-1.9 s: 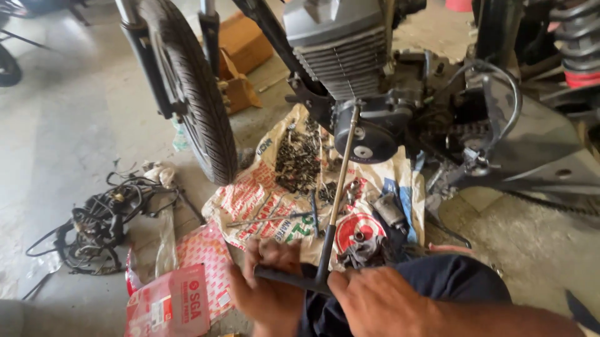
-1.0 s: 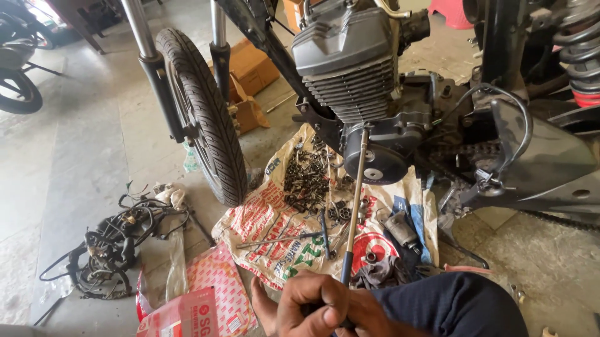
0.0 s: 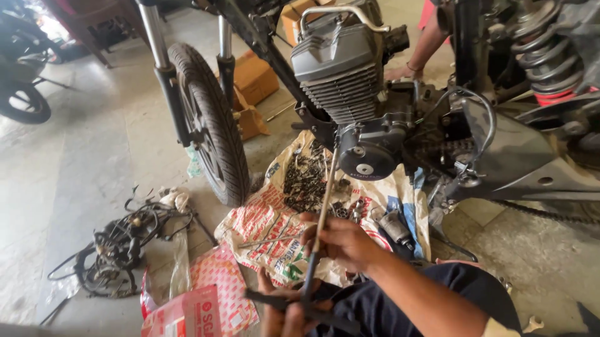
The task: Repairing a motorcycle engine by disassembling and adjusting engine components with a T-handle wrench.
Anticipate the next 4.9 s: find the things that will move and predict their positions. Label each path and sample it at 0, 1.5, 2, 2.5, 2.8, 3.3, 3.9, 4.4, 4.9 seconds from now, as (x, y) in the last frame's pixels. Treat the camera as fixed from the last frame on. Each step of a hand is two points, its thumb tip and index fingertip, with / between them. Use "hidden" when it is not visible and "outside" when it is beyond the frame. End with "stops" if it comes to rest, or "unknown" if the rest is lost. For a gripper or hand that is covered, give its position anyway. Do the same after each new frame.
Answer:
long T-handle wrench with dark blue grip: (320, 229) (303, 228) (298, 226) (306, 231) (309, 223) (311, 226) (310, 226) (311, 221) (313, 219)
right hand: (322, 229)/(304, 219) (293, 265)/(289, 266) (292, 261)/(282, 246) (302, 248)/(293, 237) (302, 243)/(296, 235) (306, 246)/(298, 237) (309, 232)/(300, 229) (307, 232)/(299, 226) (311, 230)/(302, 223)

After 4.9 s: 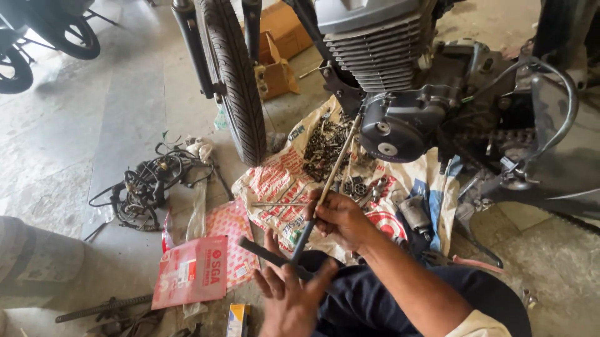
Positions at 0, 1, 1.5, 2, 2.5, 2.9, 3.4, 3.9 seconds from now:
long T-handle wrench with dark blue grip: (322, 198) (326, 200) (331, 193) (326, 193) (325, 195) (324, 193) (328, 188) (328, 185)
left hand: (304, 262)/(305, 250) (289, 266)/(266, 238) (298, 275)/(277, 242) (291, 259)/(298, 239) (304, 280)/(256, 253) (294, 275)/(245, 248) (306, 265)/(273, 233) (308, 261)/(275, 233)
right hand: (319, 207)/(311, 198) (324, 201)/(314, 189) (329, 197)/(320, 187) (328, 193)/(318, 180) (328, 192)/(318, 179) (329, 188)/(318, 177) (331, 184)/(320, 173) (333, 183)/(321, 171)

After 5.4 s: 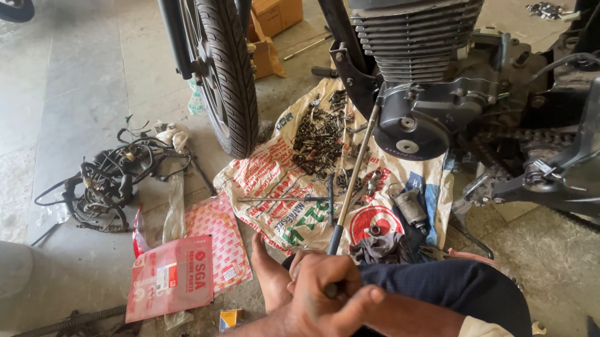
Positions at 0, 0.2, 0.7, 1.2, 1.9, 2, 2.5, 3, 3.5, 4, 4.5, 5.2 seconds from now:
long T-handle wrench with dark blue grip: (348, 198) (346, 198) (346, 200) (337, 217) (342, 222) (341, 222) (337, 216) (310, 215) (319, 213) (315, 213) (318, 218) (313, 218)
left hand: (373, 293)/(344, 286) (388, 300)/(353, 296) (407, 311)/(370, 304) (299, 264)/(289, 261) (272, 252)/(283, 270) (270, 253)/(281, 270) (268, 241)/(278, 257) (347, 311)/(324, 263) (273, 287)/(264, 257) (330, 334)/(313, 294) (313, 298)/(305, 275) (306, 303)/(290, 295)
right hand: (314, 276)/(314, 287) (313, 290)/(311, 298) (285, 302)/(280, 298) (349, 209)/(324, 201) (351, 199)/(339, 193) (350, 198)/(338, 192) (350, 195)/(338, 189) (326, 262)/(310, 256) (315, 241)/(311, 233) (317, 236)/(312, 228) (319, 230)/(313, 222) (325, 222)/(319, 217)

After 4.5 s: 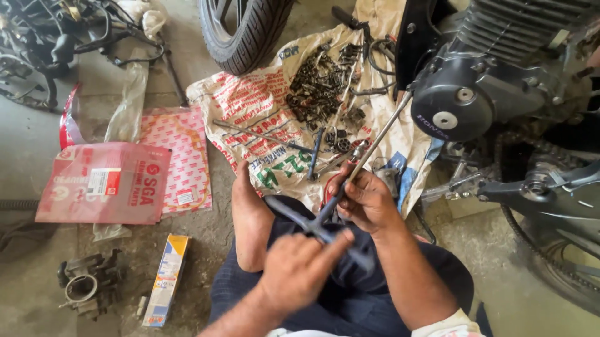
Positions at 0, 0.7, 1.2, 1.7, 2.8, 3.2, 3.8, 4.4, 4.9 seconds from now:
long T-handle wrench with dark blue grip: (355, 170) (355, 169) (357, 165) (357, 164) (351, 164) (353, 161) (355, 160) (360, 157) (364, 164)
left hand: (323, 247)/(322, 223) (320, 251)/(322, 241) (303, 235)/(283, 199) (318, 237)/(286, 196) (324, 223)/(293, 188) (322, 232)/(321, 205) (327, 239)/(312, 208) (310, 223)/(317, 216) (313, 209)/(300, 177)
right hand: (350, 182)/(344, 172) (355, 177)/(349, 169) (359, 172)/(353, 164) (359, 170)/(352, 162) (362, 163)/(355, 156) (362, 161)/(356, 153) (365, 159)/(357, 151) (365, 155)/(358, 147) (372, 162)/(360, 149)

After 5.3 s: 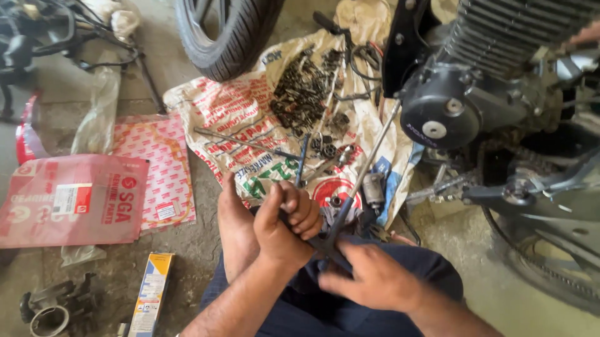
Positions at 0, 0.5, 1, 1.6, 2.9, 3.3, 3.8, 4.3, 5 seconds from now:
long T-handle wrench with dark blue grip: (358, 183) (368, 175) (371, 167) (367, 178) (363, 183) (360, 188) (333, 197) (337, 202) (339, 196)
left hand: (272, 184)/(289, 204) (310, 201)/(310, 222) (356, 219)/(336, 231) (378, 238)/(345, 243) (416, 276)/(380, 274) (414, 268)/(382, 265) (348, 299)/(329, 259) (297, 274)/(305, 252) (304, 260)/(315, 242)
right hand: (326, 280)/(331, 260) (317, 256)/(331, 254) (312, 245)/(320, 233) (286, 307)/(297, 290) (296, 234)/(295, 224) (342, 219)/(311, 197) (348, 204)/(342, 199) (340, 203)/(336, 191) (348, 185)/(337, 171)

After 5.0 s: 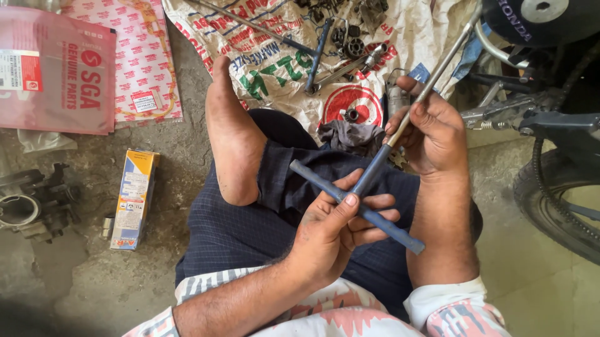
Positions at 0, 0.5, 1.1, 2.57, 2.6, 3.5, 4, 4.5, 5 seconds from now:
long T-handle wrench with dark blue grip: (406, 120) (419, 113) (440, 118) (414, 117) (412, 115) (410, 108) (405, 114) (406, 103) (425, 105)
left hand: (351, 196)/(361, 174) (374, 213)/(371, 170) (376, 240)/(404, 219) (368, 200)/(369, 171) (366, 198)/(368, 172) (347, 182)/(363, 168) (340, 177)/(364, 169) (354, 196)/(378, 159) (367, 216)/(395, 179)
right hand: (420, 105)/(401, 83) (431, 98)/(412, 75) (406, 163)/(391, 147) (401, 134)/(391, 124) (400, 133)/(391, 122) (390, 128)/(384, 116) (386, 125)/(381, 112) (384, 143)/(370, 114) (404, 122)/(394, 112)

